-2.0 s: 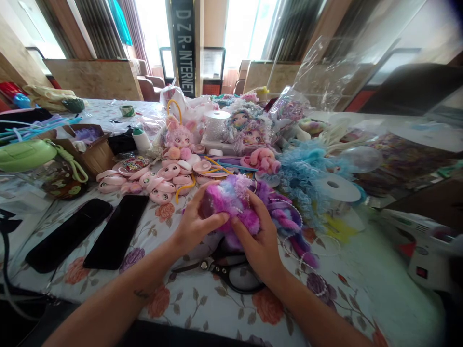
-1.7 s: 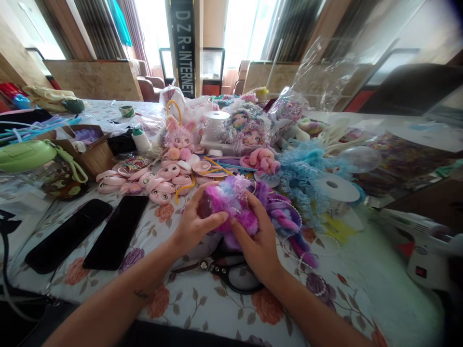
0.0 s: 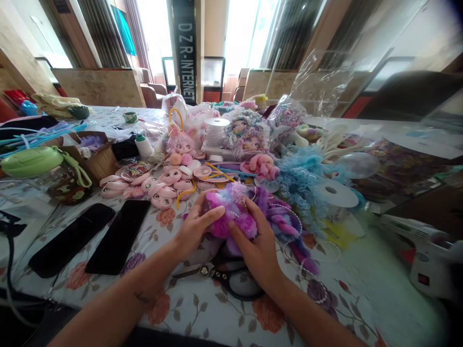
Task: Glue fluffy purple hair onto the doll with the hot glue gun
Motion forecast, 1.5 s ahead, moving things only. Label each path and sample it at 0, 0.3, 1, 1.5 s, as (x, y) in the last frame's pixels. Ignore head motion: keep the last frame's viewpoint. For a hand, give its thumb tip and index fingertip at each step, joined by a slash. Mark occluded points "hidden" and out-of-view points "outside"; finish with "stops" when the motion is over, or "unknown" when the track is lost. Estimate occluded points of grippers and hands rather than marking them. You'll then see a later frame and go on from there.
left hand: (224, 207)/(220, 191) (229, 217)/(221, 192) (227, 212)/(219, 193) (237, 238)/(225, 197)
right hand: (232, 219)/(240, 195) (231, 219)/(240, 195) (230, 220)/(239, 195) (243, 232)/(247, 204)

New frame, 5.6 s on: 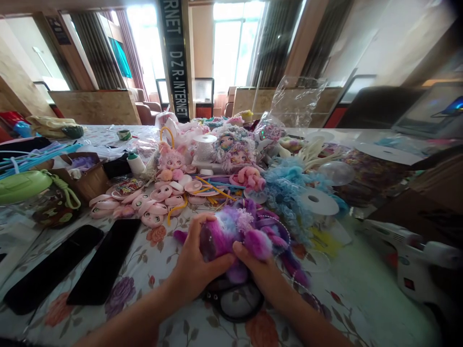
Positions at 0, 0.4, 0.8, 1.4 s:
left hand: (232, 252)/(215, 218) (231, 249)/(223, 219) (233, 256)/(222, 219) (227, 243)/(222, 221)

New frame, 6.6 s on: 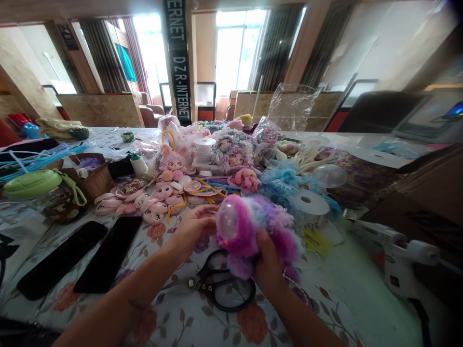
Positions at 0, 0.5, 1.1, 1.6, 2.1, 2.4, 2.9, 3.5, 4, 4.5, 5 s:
fluffy purple doll: (252, 231) (243, 239) (233, 236) (201, 205) (221, 211) (220, 213) (226, 222) (227, 218) (216, 218) (235, 214) (224, 222)
left hand: (221, 213)/(224, 211) (236, 234)/(247, 215) (239, 267)/(230, 207) (213, 218)/(186, 194) (212, 217)/(205, 198) (219, 238)/(210, 194) (218, 237)/(213, 210) (208, 233)/(222, 210) (215, 219)/(209, 194) (194, 196)/(214, 205) (206, 206)/(214, 210)

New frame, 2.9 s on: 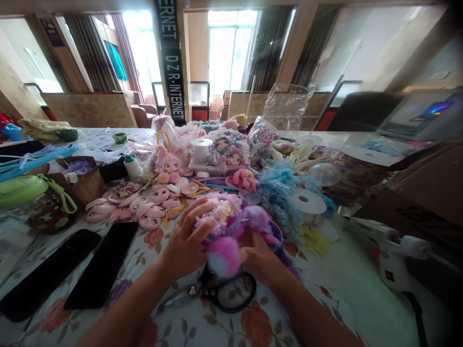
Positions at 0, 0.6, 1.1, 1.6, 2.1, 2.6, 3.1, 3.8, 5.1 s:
fluffy purple doll: (227, 227) (228, 222) (217, 222) (236, 217) (225, 226) (222, 228) (147, 187) (167, 196) (226, 212)
black scissors: (212, 289) (212, 289) (212, 289) (212, 289) (212, 289) (212, 289) (211, 283) (258, 288) (285, 234)
left hand: (219, 242)/(215, 216) (209, 239)/(223, 213) (216, 224)/(208, 197) (193, 200)/(214, 208) (206, 210)/(214, 214) (227, 253)/(215, 207) (130, 185)/(140, 178) (157, 192)/(158, 185) (202, 214)/(207, 212)
right hand: (231, 253)/(222, 207) (226, 240)/(240, 204) (229, 230)/(232, 196) (248, 207)/(233, 205) (232, 225)/(235, 204) (232, 221)/(226, 209) (228, 250)/(224, 249) (280, 295)/(261, 283) (237, 209)/(227, 205)

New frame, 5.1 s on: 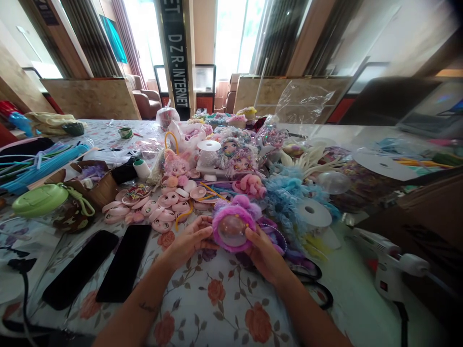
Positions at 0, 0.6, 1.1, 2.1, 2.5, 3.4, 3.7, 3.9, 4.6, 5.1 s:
fluffy purple doll: (234, 224) (232, 224) (222, 232) (175, 199) (189, 205) (188, 205) (190, 204) (191, 205) (204, 215) (217, 226)
fluffy purple yarn strand: (273, 240) (273, 240) (273, 240) (250, 232) (249, 231) (251, 232) (257, 238) (253, 236) (249, 234) (253, 231)
left hand: (212, 226)/(216, 222) (212, 230)/(212, 206) (223, 258)/(215, 214) (170, 201)/(169, 196) (176, 201)/(179, 198) (186, 207)/(179, 195) (186, 207)/(183, 197) (186, 207)/(185, 199) (212, 232)/(193, 206) (219, 250)/(202, 207)
right hand: (246, 224)/(236, 215) (247, 221)/(230, 216) (238, 231)/(233, 217) (202, 243)/(199, 250) (236, 259)/(241, 270) (241, 252)/(239, 262) (221, 250)/(219, 261) (217, 250)/(218, 257) (241, 232)/(244, 236) (242, 229)/(246, 233)

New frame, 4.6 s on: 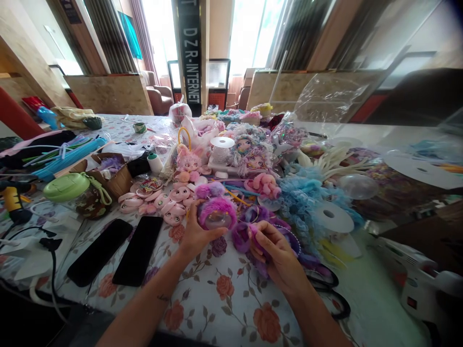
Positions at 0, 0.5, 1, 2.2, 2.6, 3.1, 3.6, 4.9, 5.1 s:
fluffy purple doll: (216, 211) (229, 223) (229, 224) (231, 230) (230, 228) (229, 224) (228, 226) (223, 224) (223, 224)
fluffy purple yarn strand: (265, 233) (269, 232) (272, 229) (274, 231) (276, 233) (280, 233) stops
left hand: (223, 229)/(204, 202) (231, 247)/(214, 204) (233, 247)/(223, 211) (240, 262)/(228, 220) (228, 234)/(226, 217) (219, 226)/(216, 213) (222, 235)/(216, 217) (215, 219)/(214, 209) (210, 214)/(211, 208)
right hand: (255, 231)/(256, 236) (256, 228)/(258, 232) (246, 238)/(246, 244) (237, 237)/(245, 235) (238, 234)/(242, 230) (241, 238)/(239, 237) (243, 235)/(242, 242) (242, 235)/(240, 239) (240, 234)/(240, 237)

